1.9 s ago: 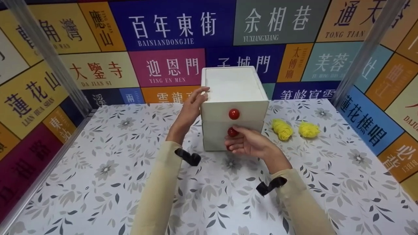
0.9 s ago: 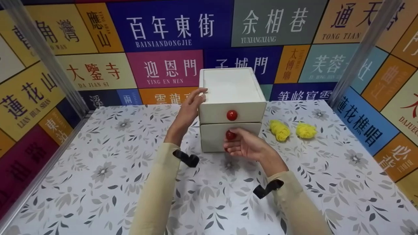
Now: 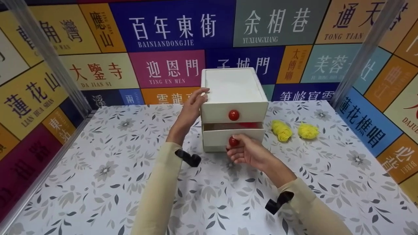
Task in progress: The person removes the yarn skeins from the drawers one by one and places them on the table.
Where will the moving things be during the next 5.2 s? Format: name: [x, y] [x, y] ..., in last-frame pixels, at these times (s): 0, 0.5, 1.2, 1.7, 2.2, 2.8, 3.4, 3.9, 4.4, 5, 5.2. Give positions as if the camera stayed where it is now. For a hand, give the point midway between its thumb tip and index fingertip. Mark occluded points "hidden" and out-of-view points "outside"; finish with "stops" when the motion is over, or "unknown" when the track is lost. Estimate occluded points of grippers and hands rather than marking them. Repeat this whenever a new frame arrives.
white middle drawer with red knob: [233, 136] [234, 139] [235, 145] [236, 151] [238, 157] [236, 160] stops
right hand: [234, 139] [235, 146] [237, 157] [239, 165] [240, 172] [237, 182] [238, 186] [236, 188] [242, 199] [252, 159] [250, 150]

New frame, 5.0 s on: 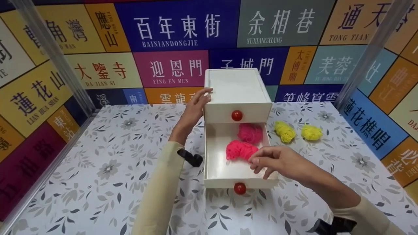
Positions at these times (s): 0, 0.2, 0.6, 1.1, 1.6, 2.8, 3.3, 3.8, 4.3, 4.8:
long bright pink yarn skein: [244, 151] [244, 151] [244, 151] [244, 151] [246, 154] [260, 142] [285, 135] [298, 134] [296, 145] [294, 150]
right hand: [255, 159] [253, 150] [248, 144] [245, 143] [245, 147] [258, 135] [282, 126] [297, 127] [295, 137] [293, 142]

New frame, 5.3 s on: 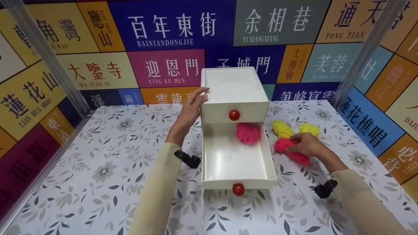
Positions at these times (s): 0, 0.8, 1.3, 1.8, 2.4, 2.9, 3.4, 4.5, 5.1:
round dark pink yarn skein: [248, 133] [248, 133] [248, 133] [248, 133] [245, 134] [243, 137] [241, 143] [245, 134] [262, 130]
right hand: [291, 142] [283, 123] [271, 122] [252, 132] [245, 137] [245, 139] [243, 143] [244, 133] [262, 124]

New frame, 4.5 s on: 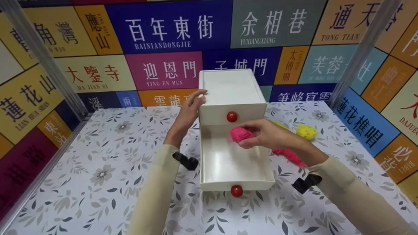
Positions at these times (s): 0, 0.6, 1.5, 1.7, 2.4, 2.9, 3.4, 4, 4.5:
round dark pink yarn skein: [242, 136] [259, 132] [296, 128] [302, 129] [312, 138] [320, 141] [320, 144] [319, 150] [319, 150]
right hand: [242, 134] [260, 126] [299, 121] [305, 122] [315, 129] [319, 134] [318, 139] [315, 138] [309, 127]

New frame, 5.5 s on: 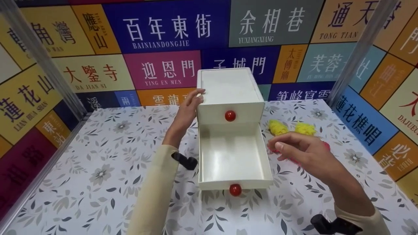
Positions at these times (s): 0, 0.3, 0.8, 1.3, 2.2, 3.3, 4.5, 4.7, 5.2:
white middle drawer with red knob: [234, 164] [234, 164] [234, 164] [234, 164] [235, 165] [234, 158] [233, 146] [231, 143] [231, 140]
right hand: [276, 140] [263, 152] [255, 170] [244, 192] [235, 192] [235, 178] [232, 158] [231, 154] [231, 148]

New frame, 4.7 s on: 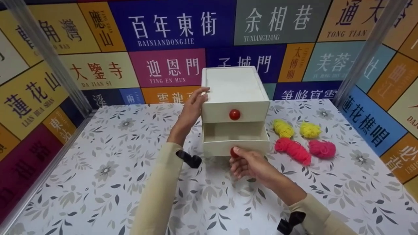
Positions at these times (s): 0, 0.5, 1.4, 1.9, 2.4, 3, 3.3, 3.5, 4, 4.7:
white middle drawer with red knob: [235, 142] [235, 139] [234, 135] [234, 134] stops
right hand: [235, 153] [234, 147] [235, 138] [235, 135] [234, 132] [236, 135] [242, 141] [240, 144] [232, 146] [233, 146]

